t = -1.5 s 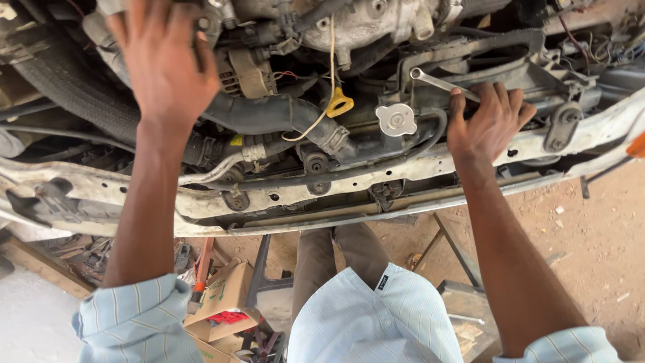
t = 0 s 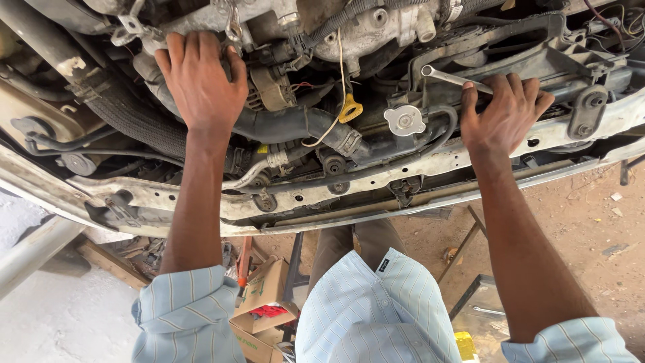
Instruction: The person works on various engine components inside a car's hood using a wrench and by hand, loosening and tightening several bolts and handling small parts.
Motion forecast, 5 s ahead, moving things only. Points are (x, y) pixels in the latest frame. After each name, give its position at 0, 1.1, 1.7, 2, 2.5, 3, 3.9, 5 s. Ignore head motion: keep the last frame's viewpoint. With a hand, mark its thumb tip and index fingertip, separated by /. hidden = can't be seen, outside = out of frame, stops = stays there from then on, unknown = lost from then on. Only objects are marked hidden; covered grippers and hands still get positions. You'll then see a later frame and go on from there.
left hand: (222, 54)/(213, 55) (221, 65)/(216, 51) (227, 55)/(216, 54) (224, 46)/(215, 51) (224, 49)/(214, 45) (228, 63)/(216, 44) (232, 59)/(212, 29) (233, 46)/(222, 37)

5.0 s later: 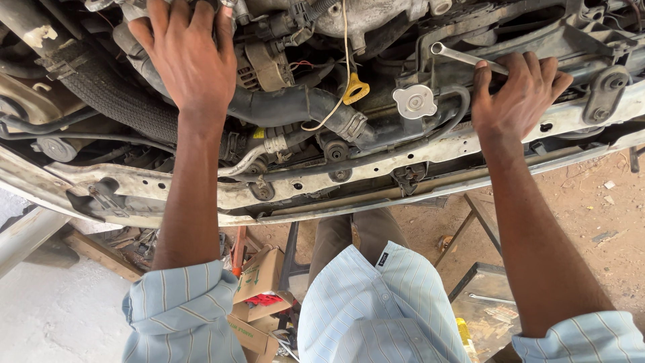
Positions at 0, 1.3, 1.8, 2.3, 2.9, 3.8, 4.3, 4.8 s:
silver combination wrench: (479, 63) (481, 62) (482, 62) (490, 50) (503, 33) (179, 88) (158, 71) (157, 63)
left hand: (222, 14)/(209, 4) (220, 19)/(206, 7) (218, 24)/outside (198, 18)/outside (213, 233)/(211, 241) (154, 173)/(137, 187) stops
right hand: (484, 67)/(499, 74) (487, 69)/(498, 74) (488, 69)/(500, 75) (482, 64)/(499, 73) (513, 42)/(519, 50) (185, 106)/(175, 106) (162, 89)/(147, 85) (153, 96)/(145, 82)

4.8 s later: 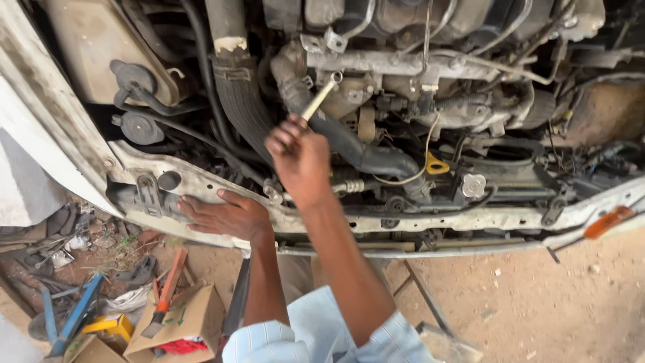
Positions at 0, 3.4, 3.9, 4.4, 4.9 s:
silver combination wrench: (312, 109) hidden (293, 61) (298, 80) (303, 100)
left hand: (217, 189)/(183, 195) (267, 63)/(253, 62) (273, 58)/(266, 56) unknown
right hand: (288, 129)/(295, 118) (536, 176)/(538, 172) (522, 170)/(524, 169) (530, 172)/(529, 172) (533, 175)/(533, 172)

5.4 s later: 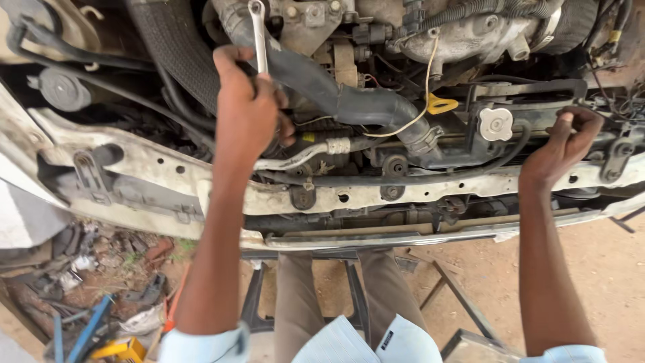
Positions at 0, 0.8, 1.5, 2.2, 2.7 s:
silver combination wrench: (262, 58) (261, 109) (267, 108) (341, 75) (387, 46)
left hand: (265, 79)/(256, 63) (283, 121)/(269, 109) (260, 120)/(262, 116) (304, 98)/(296, 86) (271, 58)/(243, 33)
right hand: (569, 120)/(568, 119) (411, 135)/(435, 98) (335, 121)/(359, 67) (357, 87)/(360, 94) (406, 60)/(404, 69)

